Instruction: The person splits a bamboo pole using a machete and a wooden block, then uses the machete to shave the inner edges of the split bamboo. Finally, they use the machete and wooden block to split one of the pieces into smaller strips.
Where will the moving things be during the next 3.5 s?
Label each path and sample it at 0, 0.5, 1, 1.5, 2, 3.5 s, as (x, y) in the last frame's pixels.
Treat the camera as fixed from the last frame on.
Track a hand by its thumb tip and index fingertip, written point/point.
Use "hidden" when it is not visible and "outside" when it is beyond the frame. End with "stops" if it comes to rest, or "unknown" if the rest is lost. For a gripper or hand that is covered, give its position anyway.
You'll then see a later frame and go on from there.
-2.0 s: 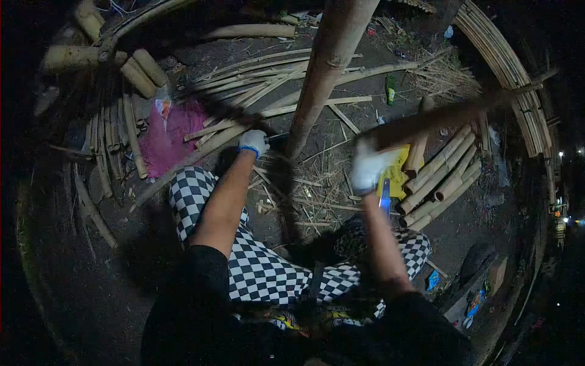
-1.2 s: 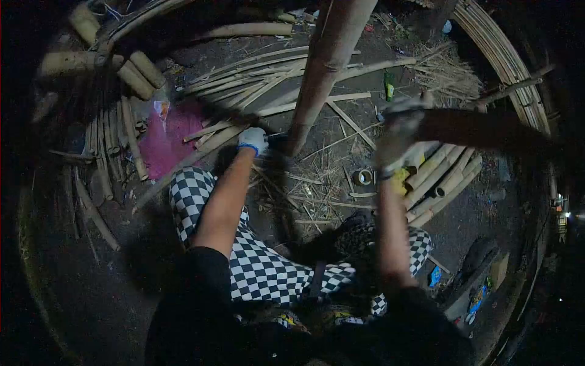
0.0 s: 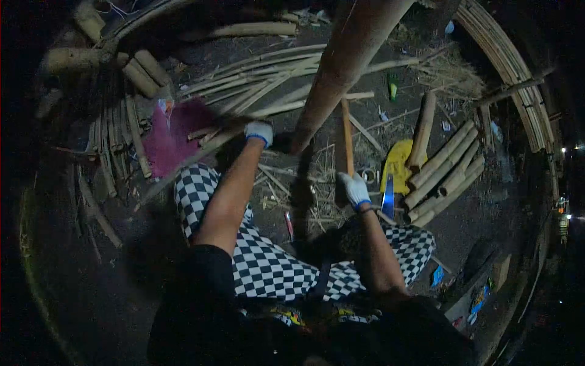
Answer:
flat wooden block: (346, 151) (406, 123) (452, 102) (300, 151) (365, 123) (348, 169)
machete: (282, 141) (280, 136) (283, 138) (280, 151) (281, 151) (293, 198)
bamboo pole: (336, 71) (338, 64) (344, 65) (348, 59) (353, 47) (338, 45)
left hand: (268, 136)/(265, 132) (272, 141)/(262, 132) (275, 140)/(266, 130) (272, 160)/(264, 148) (270, 158)/(270, 153) unknown
right hand: (341, 175)/(343, 177) (367, 167)/(385, 164) (369, 131)/(386, 118) (313, 183)/(325, 177) (328, 178)/(351, 163) unknown

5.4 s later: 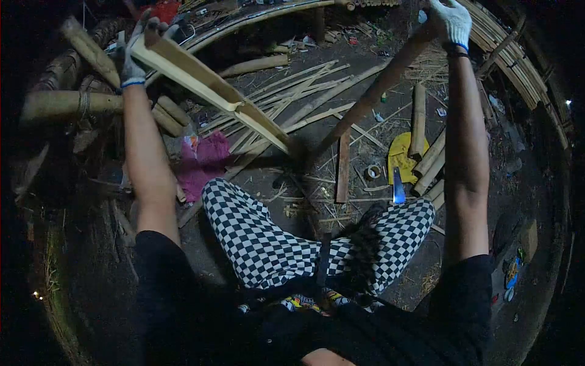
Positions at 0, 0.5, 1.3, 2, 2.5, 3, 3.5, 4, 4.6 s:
bamboo pole: (375, 96) (370, 88) (418, 63) (311, 81) (306, 80) stops
split bamboo half: (219, 94) (257, 74) (256, 25) (291, 95) (292, 87) stops
bamboo pole: (463, 148) (463, 148) (463, 148) (463, 148) (463, 148) (464, 153) (463, 148) (488, 109) (398, 46)
long thin bamboo strip: (297, 126) (297, 126) (297, 126) (302, 120) (319, 157) (314, 165) stops
left hand: (127, 30)/(150, 16) outside unknown

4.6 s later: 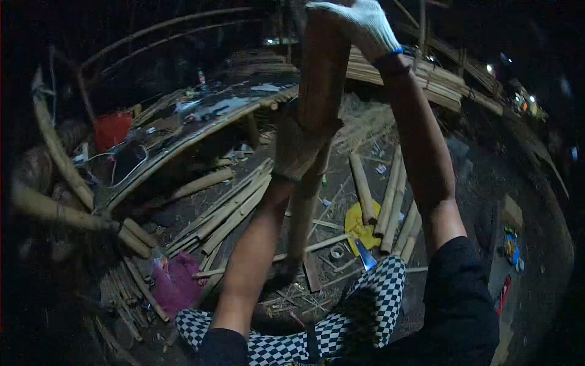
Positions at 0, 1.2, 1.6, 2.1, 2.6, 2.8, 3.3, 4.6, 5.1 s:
machete: (274, 278) (274, 278) (274, 278) (267, 293) (287, 278) (293, 275) (247, 90) (219, 68) (210, 70)
bamboo pole: (313, 137) (223, 173) (225, 204) (214, 192) (196, 172) (195, 168) (204, 167) (210, 168) (218, 171)
left hand: (339, 126)/(308, 95) (222, 128)/(204, 107) (197, 130)/(191, 136) (177, 123)/(176, 126) (175, 127)/(169, 129) (189, 130)/(182, 133) (216, 140)/(207, 136) (232, 156)/(208, 138) (239, 165)/(215, 141)
right hand: (314, 6)/(318, 1) (205, 70)/(203, 48) (286, 236)/(291, 231) (262, 290)/(272, 293) (283, 282)/(294, 283) (302, 275)/(307, 272) (260, 135)/(262, 130) (226, 105)/(231, 96) (220, 108)/(225, 96)

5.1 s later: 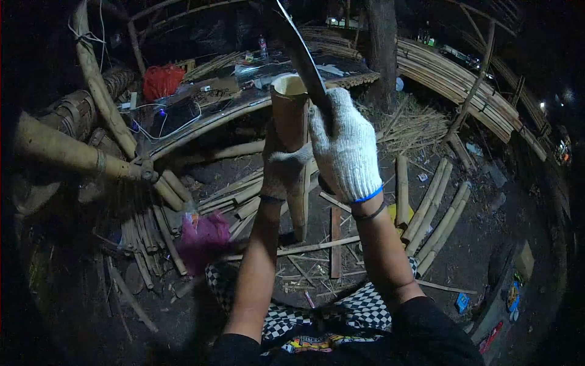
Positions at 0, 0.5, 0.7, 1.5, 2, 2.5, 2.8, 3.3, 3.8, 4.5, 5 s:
machete: (304, 62) (312, 68) (325, 81) (389, 107) (383, 106) (401, 86) (354, 88) (346, 92) (321, 86) (302, 117) (346, 110)
bamboo pole: (294, 160) (300, 163) (305, 163) (329, 138) (335, 162) (337, 138) (324, 158) (323, 169) (324, 174) (308, 190) (327, 187)
left hand: (308, 153)/(289, 125) (319, 137)/(302, 116) (322, 144)/(302, 122) (348, 113)/(330, 90) (318, 42)/(316, 18) (312, 10)/(291, 14) (302, 30)/(281, 35) (335, 45)/(295, 52) (331, 189)/(260, 129) (324, 210)/(301, 164) (312, 163)/(292, 131)
right hand: (319, 111)/(325, 100) (333, 96)/(337, 92) (337, 108)/(339, 101) (392, 51)/(379, 43) (374, 138)/(376, 126) (382, 65)/(374, 60) (359, 105)/(361, 112) (360, 117)/(362, 126) (358, 143)/(363, 145) (350, 166)/(356, 159) (370, 150)/(370, 145)

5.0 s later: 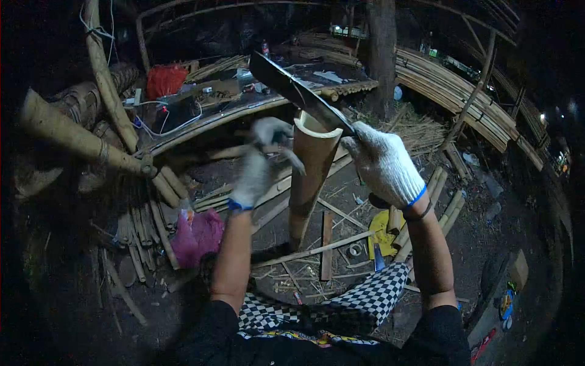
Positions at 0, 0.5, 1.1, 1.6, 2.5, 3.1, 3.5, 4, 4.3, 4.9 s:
flat wooden block: (326, 245) (326, 245) (326, 245) (326, 245) (326, 245) (326, 245) (332, 236) (332, 237) (350, 247) (435, 85)
machete: (304, 98) (310, 108) (357, 113) (315, 109) (311, 115) (196, 141) (166, 150) (232, 78) (228, 76) (228, 72)
bamboo pole: (309, 178) (317, 184) (311, 157) (319, 171) (306, 152) (258, 162) (237, 172) (271, 140) (258, 148) (248, 149)
left hand: (296, 157)/(281, 128) (311, 174)/(280, 137) (324, 184)/(310, 164) (312, 193)/(289, 157) (278, 228)/(258, 192) (190, 146)/(187, 132) (161, 166)/(159, 146) (228, 127)/(222, 135) (223, 117)/(217, 126) (225, 111)/(218, 119)
right hand: (350, 146)/(350, 142) (358, 159)/(356, 147) (368, 134)/(365, 127) (350, 171)/(354, 163) (281, 182)/(310, 159) (360, 256)/(367, 254) (320, 262)/(330, 262) (324, 258)/(331, 259) (363, 242)/(365, 243) (461, 146)/(468, 127)

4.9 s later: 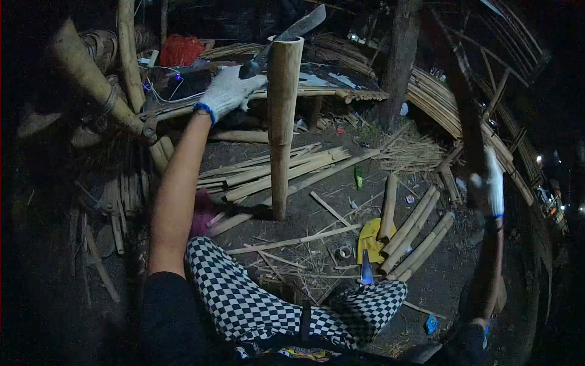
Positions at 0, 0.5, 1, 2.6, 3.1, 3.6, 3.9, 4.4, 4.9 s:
flat wooden block: (462, 105) (473, 43) hidden (497, 115) (430, 138) (394, 142) (491, 165) (408, 161) (390, 152)
machete: (282, 41) (315, 43) (313, 47) (331, 72) (339, 91) (335, 103) (340, 105) (335, 112) (326, 107)
bamboo pole: (281, 124) (298, 127) (298, 127) (315, 128) (325, 133) (331, 135) (330, 136) (328, 135) (329, 139)
left hand: (268, 78)/(255, 86) (296, 76)/(278, 84) (285, 77)/(272, 79) (286, 73)/(275, 63) (294, 93)/(287, 85) (300, 99)/(291, 92) (299, 101)/(293, 85) (295, 97)/(285, 86) (299, 95)/(291, 84)
right hand: (476, 161)/(483, 147) (428, 39)/(430, 25) (447, 27)/(450, 9) (522, 115)/(533, 101) (437, 152)/(439, 140) (400, 163)/(409, 150) (499, 150)/(511, 132) (411, 181)/(409, 173) (395, 182)/(396, 168)

